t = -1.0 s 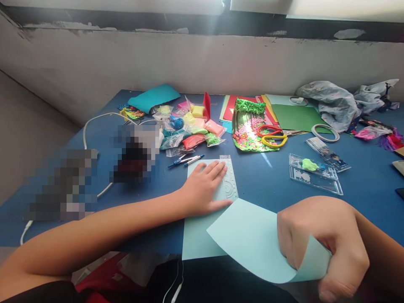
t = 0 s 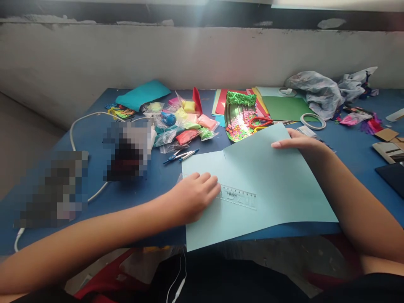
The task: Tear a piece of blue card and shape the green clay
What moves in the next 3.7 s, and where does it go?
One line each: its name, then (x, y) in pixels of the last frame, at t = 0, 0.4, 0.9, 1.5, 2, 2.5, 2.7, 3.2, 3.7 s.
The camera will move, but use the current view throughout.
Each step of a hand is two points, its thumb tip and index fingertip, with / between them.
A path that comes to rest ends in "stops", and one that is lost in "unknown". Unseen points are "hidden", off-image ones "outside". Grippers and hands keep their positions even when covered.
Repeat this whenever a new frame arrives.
large light blue card sheet: (259, 187) (254, 183) (242, 191) stops
clear plastic ruler: (226, 195) (225, 198) (225, 196) (218, 202) stops
left hand: (209, 197)/(212, 191) (221, 209)/(221, 194) (219, 207)/(221, 193) (207, 173)/(209, 166) (205, 154)/(206, 154) (220, 160)/(213, 152) (218, 158)/(212, 152) (231, 163)/(223, 149) (227, 175)/(239, 173)
right hand: (265, 146)/(263, 147) (263, 150)/(264, 146) (261, 141)/(276, 146) (242, 197)/(260, 186) (242, 195)/(259, 186) (242, 195)/(253, 185) stops

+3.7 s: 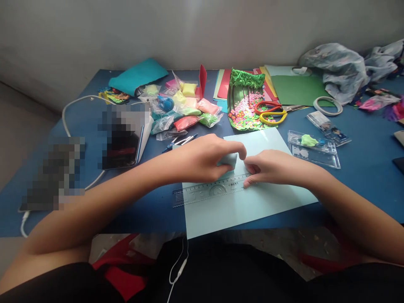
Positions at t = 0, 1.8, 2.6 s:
left hand: (227, 165)/(240, 162) (198, 155)/(211, 146) (210, 153)/(211, 142)
right hand: (241, 185)/(257, 176) (241, 186)/(258, 176) (240, 189)/(239, 180)

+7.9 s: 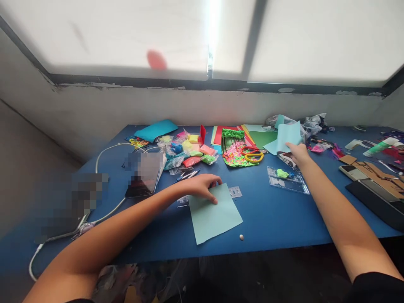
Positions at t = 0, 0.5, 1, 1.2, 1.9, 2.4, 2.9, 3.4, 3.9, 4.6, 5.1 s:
large light blue card sheet: hidden (253, 121) (264, 139) stops
small light blue card square: (215, 214) (212, 216) (212, 218) (213, 216) (199, 230) (206, 233) (207, 214) stops
clear plastic ruler: (232, 193) (232, 193) (232, 193) (232, 193) (218, 192) (205, 184) (203, 171) (215, 164) (240, 143) (228, 155) (224, 167)
left hand: (217, 206)/(221, 189) (214, 207)/(221, 189) (216, 205)/(219, 189) (215, 205)/(213, 193) (206, 201)/(203, 207) (209, 207)/(210, 207) (208, 187)/(209, 187) (192, 177)/(197, 175) (213, 211)/(222, 203) (216, 240)/(230, 214) (196, 176)/(193, 175)

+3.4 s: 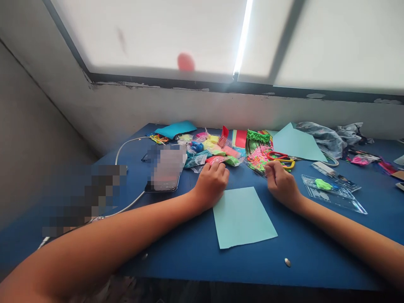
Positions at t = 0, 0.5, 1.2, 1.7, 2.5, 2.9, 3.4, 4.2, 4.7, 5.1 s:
clear plastic ruler: (245, 164) (283, 138) (262, 153) (255, 168) (258, 173) stops
blue and silver drawing compass: (212, 174) (212, 174) (212, 174) (221, 171) (240, 177) (240, 179) (265, 198) (267, 205) (281, 208) (275, 193)
left hand: (218, 176)/(222, 175) (249, 219)/(257, 211) (255, 260)/(269, 226) (221, 176)/(216, 176) (238, 182)/(230, 185) (238, 183)/(231, 186) (255, 210)/(265, 209) (242, 208)/(248, 217) (250, 266)/(242, 258) (258, 261)/(262, 250)
right hand: (266, 168)/(265, 170) (280, 162)/(277, 176) (262, 174)/(262, 177) (265, 178)/(261, 157) (261, 190)/(249, 187) (259, 189)/(249, 185) (250, 212)/(259, 197) (261, 219)/(261, 203) (253, 204)/(268, 206) (254, 194)/(248, 185)

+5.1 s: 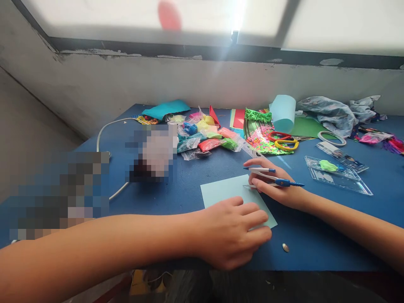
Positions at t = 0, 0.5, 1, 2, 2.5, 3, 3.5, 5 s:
blue and silver drawing compass: (278, 180) (280, 179) (279, 177) (299, 158) (296, 140) (300, 145) (301, 146) (286, 162)
left hand: (254, 249)/(258, 237) (257, 248)/(269, 230) (251, 246)/(269, 231) (241, 244)/(268, 231) (243, 243)/(268, 234) (244, 241)/(268, 232) (244, 241)/(272, 234) (228, 158)/(234, 146)
right hand: (252, 179)/(246, 170) (257, 178)/(245, 170) (253, 171)/(248, 182) (273, 148)/(263, 158) (284, 125)/(274, 146) (300, 128)/(265, 142) (297, 130)/(262, 147) (278, 155)/(249, 159)

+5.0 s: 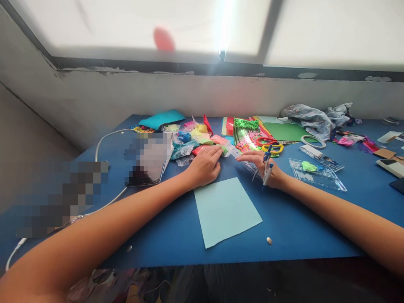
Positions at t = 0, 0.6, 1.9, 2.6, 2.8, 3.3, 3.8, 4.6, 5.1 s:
blue and silver drawing compass: (266, 164) (294, 145) hidden (303, 155) (309, 155) (304, 163) stops
light green clay lump: (309, 167) (309, 167) hidden (305, 128) (327, 125) (311, 134) hidden hidden (234, 175)
left hand: (218, 162)/(224, 151) (217, 159)/(220, 148) (216, 158)/(221, 150) (218, 159)/(223, 155) (218, 159)/(224, 156) (218, 161)/(223, 158) (218, 162)/(223, 160) (242, 167)/(253, 165) (253, 178)/(244, 182)
right hand: (258, 158)/(237, 162) (281, 130)/(259, 147) unknown

